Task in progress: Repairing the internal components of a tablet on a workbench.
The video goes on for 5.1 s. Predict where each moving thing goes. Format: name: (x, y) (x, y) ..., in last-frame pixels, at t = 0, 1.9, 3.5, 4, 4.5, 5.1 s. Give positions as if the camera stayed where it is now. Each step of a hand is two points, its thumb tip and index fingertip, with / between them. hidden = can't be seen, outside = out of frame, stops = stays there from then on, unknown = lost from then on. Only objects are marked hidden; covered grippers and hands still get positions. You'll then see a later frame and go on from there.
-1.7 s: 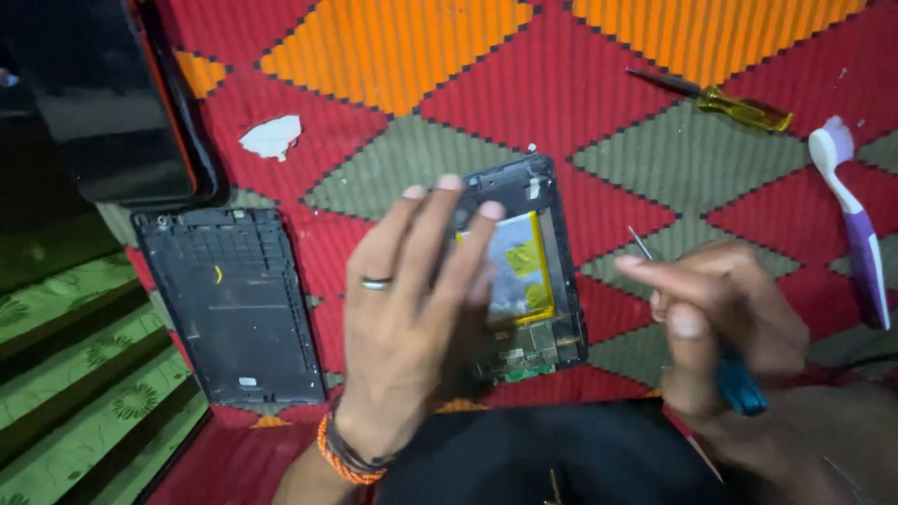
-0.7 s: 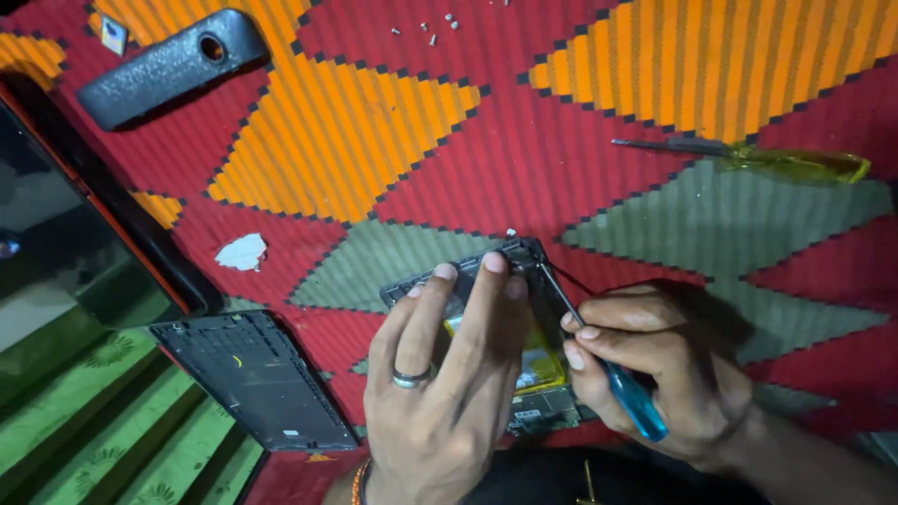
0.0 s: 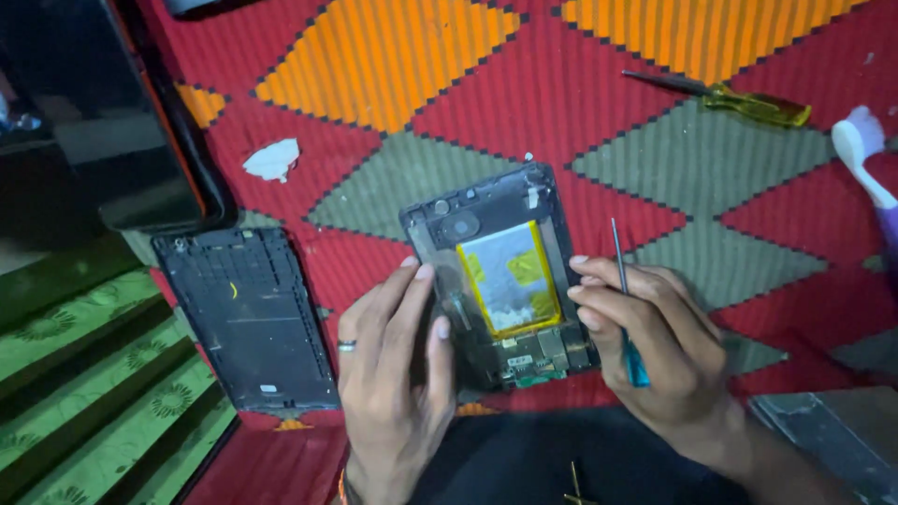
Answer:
small blue-handled screwdriver: (629, 330) hidden (658, 237) stops
yellow-handled screwdriver: (724, 98) (724, 98) hidden hidden (738, 16) (694, 263)
left hand: (442, 324)/(425, 275) (473, 298)/(457, 244) (441, 333)/(426, 290) (527, 297)/(539, 264) (487, 278)/(482, 251) (528, 294)/(501, 268)
right hand: (582, 307)/(582, 293) (866, 455)/(840, 418) outside unknown

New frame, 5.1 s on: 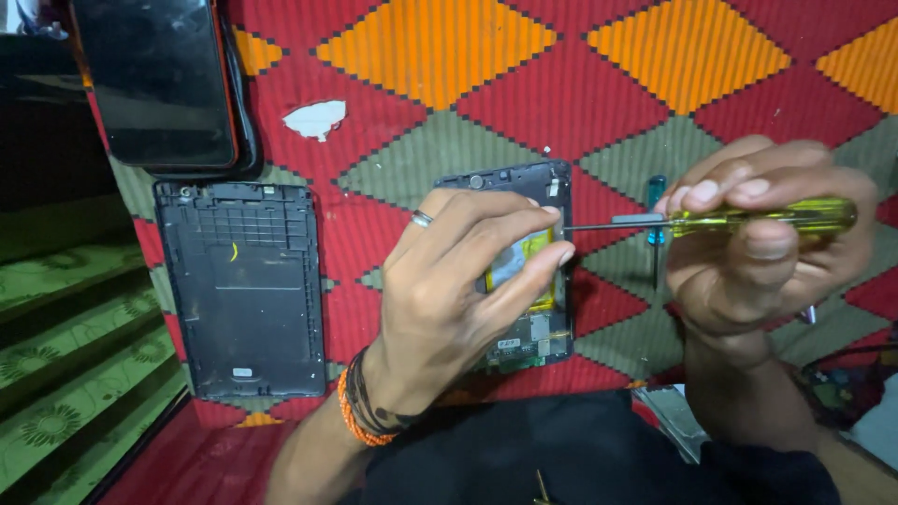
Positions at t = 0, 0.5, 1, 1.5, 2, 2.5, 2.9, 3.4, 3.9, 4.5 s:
yellow-handled screwdriver: (716, 220) (710, 233) (700, 238) (685, 259) (672, 206) (656, 238) (665, 218) (668, 225) (621, 233) (620, 226)
left hand: (564, 252)/(552, 219) (559, 248)/(555, 229) (556, 244)/(553, 231) (553, 245)/(554, 227) (517, 239)/(532, 189) (517, 229)/(529, 192) (524, 234)/(533, 199) (504, 228)/(514, 199) (501, 251)/(507, 210) (499, 247)/(503, 205)
right hand: (766, 233)/(754, 195) (754, 244)/(749, 205) (731, 236)/(730, 208) (684, 271)/(714, 230) (659, 195)/(697, 175) (661, 253)/(647, 217) (653, 203)/(665, 190) (662, 211)/(679, 192) (604, 233)/(625, 191) (597, 229)/(623, 191)

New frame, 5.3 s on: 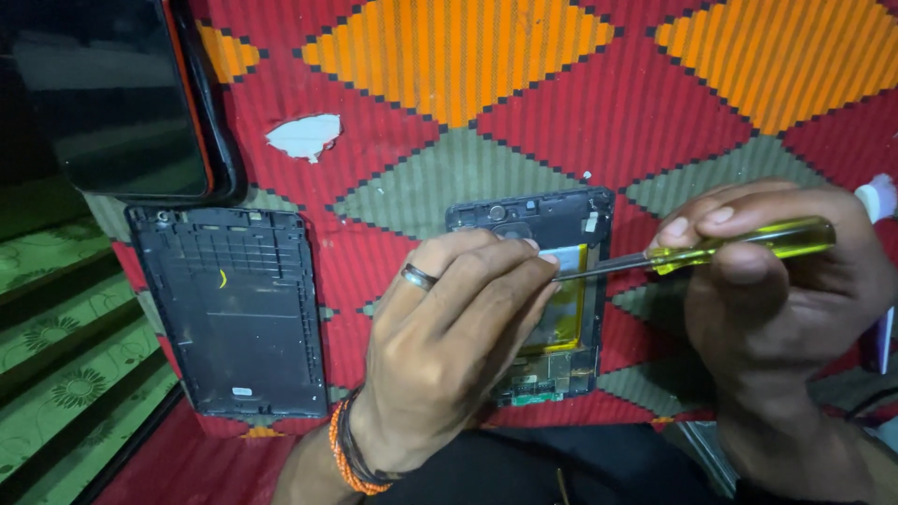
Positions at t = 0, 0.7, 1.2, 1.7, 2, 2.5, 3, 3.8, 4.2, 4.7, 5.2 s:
yellow-handled screwdriver: (699, 254) (709, 283) (701, 286) (698, 291) (698, 293) (701, 291) (684, 246) (623, 275) (618, 273) (624, 249) (614, 267)
left hand: (555, 280)/(548, 265) (551, 286)/(545, 275) (552, 285)/(543, 276) (551, 284)/(545, 273) (553, 287)/(545, 274) (561, 287)/(545, 254) (532, 271)/(538, 232) (529, 287)/(535, 242) (526, 280)/(519, 260) (529, 338)/(542, 322) (564, 288)/(602, 266)
right hand: (730, 254)/(739, 229) (734, 303)/(749, 257) (722, 306)/(742, 259) (710, 300)/(734, 264) (710, 301)/(736, 265) (716, 291)/(739, 263) (668, 256)/(718, 227) (568, 278)/(603, 248) (563, 275)/(601, 232) (619, 261)/(616, 223) (613, 292)/(610, 230)

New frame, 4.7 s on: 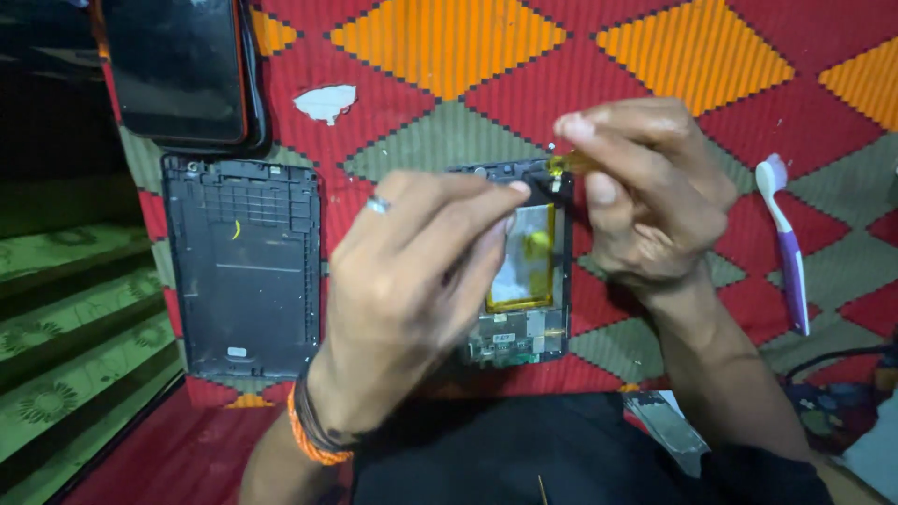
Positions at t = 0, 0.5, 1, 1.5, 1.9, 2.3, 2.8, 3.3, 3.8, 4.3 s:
yellow-handled screwdriver: (578, 163) (569, 162) (572, 172) (577, 176) (577, 173) (575, 167) (569, 170) (570, 177) (563, 175) (570, 180)
left hand: (507, 218)/(516, 184) (533, 188)/(559, 151) (524, 192)/(569, 144) (536, 188)/(568, 149) (549, 178)/(567, 144) (535, 190)/(570, 141) (520, 194)/(567, 146) (553, 193)/(560, 153) (529, 188)/(555, 148) (512, 202)/(541, 158)
right hand: (575, 174)/(571, 140) (570, 183)/(565, 138) (572, 190)/(577, 150) (594, 197)/(559, 154) (556, 194)/(552, 160) (551, 192)/(561, 156) (553, 199)/(558, 156) (543, 204)/(567, 162) (528, 198)/(556, 154) (544, 206)/(557, 171)

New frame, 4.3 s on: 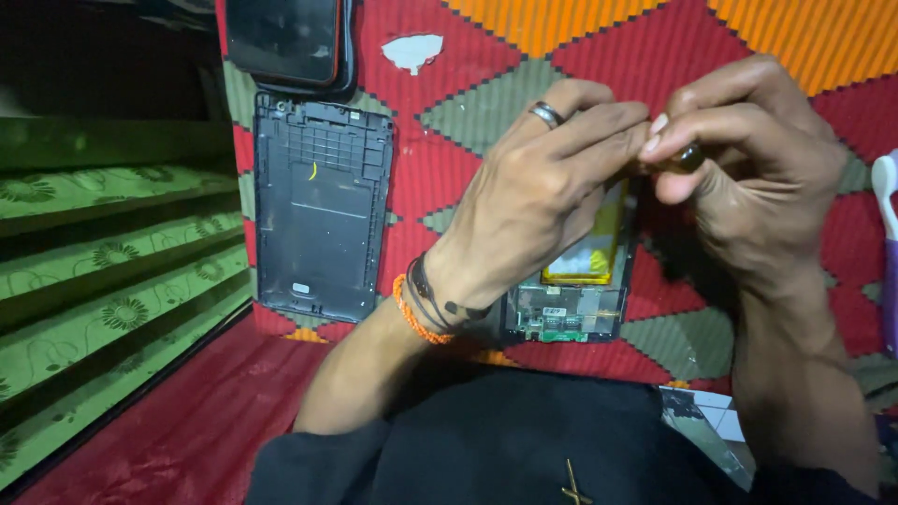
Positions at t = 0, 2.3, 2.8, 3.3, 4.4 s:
yellow-handled screwdriver: (676, 156) (660, 146) (665, 149) (672, 157) (689, 188)
right hand: (641, 181)/(659, 148) (626, 159)/(668, 131) (628, 162)/(673, 133) (636, 170)/(674, 143) (632, 189)/(692, 168)

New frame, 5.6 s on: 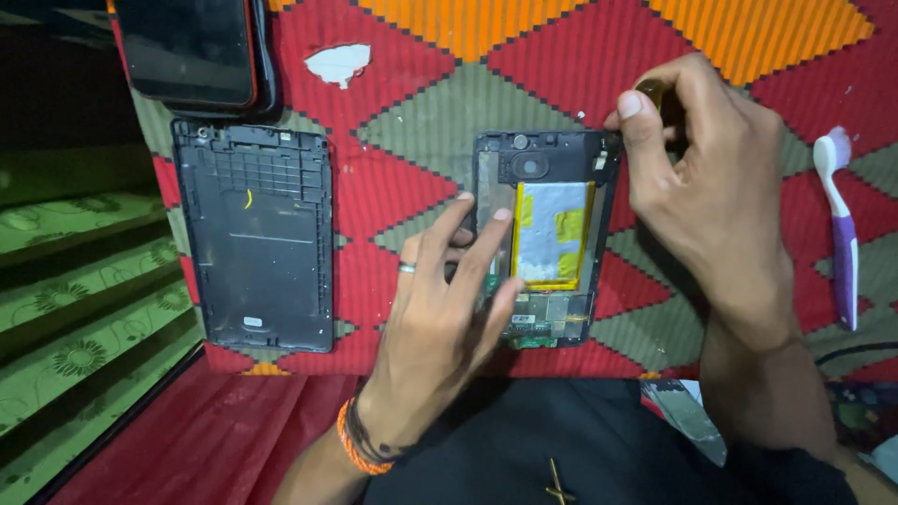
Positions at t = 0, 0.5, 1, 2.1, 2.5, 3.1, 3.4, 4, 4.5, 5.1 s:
opened tablet with exposed battery: (540, 237) (541, 235) (564, 210) (554, 226) (540, 215) stops
yellow-handled screwdriver: (659, 108) (641, 144) (733, 226) (728, 240) (725, 257) hidden hidden hidden hidden hidden
left hand: (518, 287)/(506, 215) (496, 316)/(542, 274) (447, 274)/(439, 209) (500, 191)/(519, 131) (479, 258)/(471, 162) (465, 254)/(450, 182) (476, 250)/(448, 185) (475, 256)/(451, 187) (472, 258)/(451, 188) (477, 251)/(450, 181)
right hand: (625, 98)/(638, 108) (624, 143)/(622, 132) (709, 220)/(720, 212) (711, 246)/(753, 219) (670, 228)/(695, 199) (600, 209)/(602, 187) (603, 207)/(604, 184) (614, 205)/(602, 190) stops

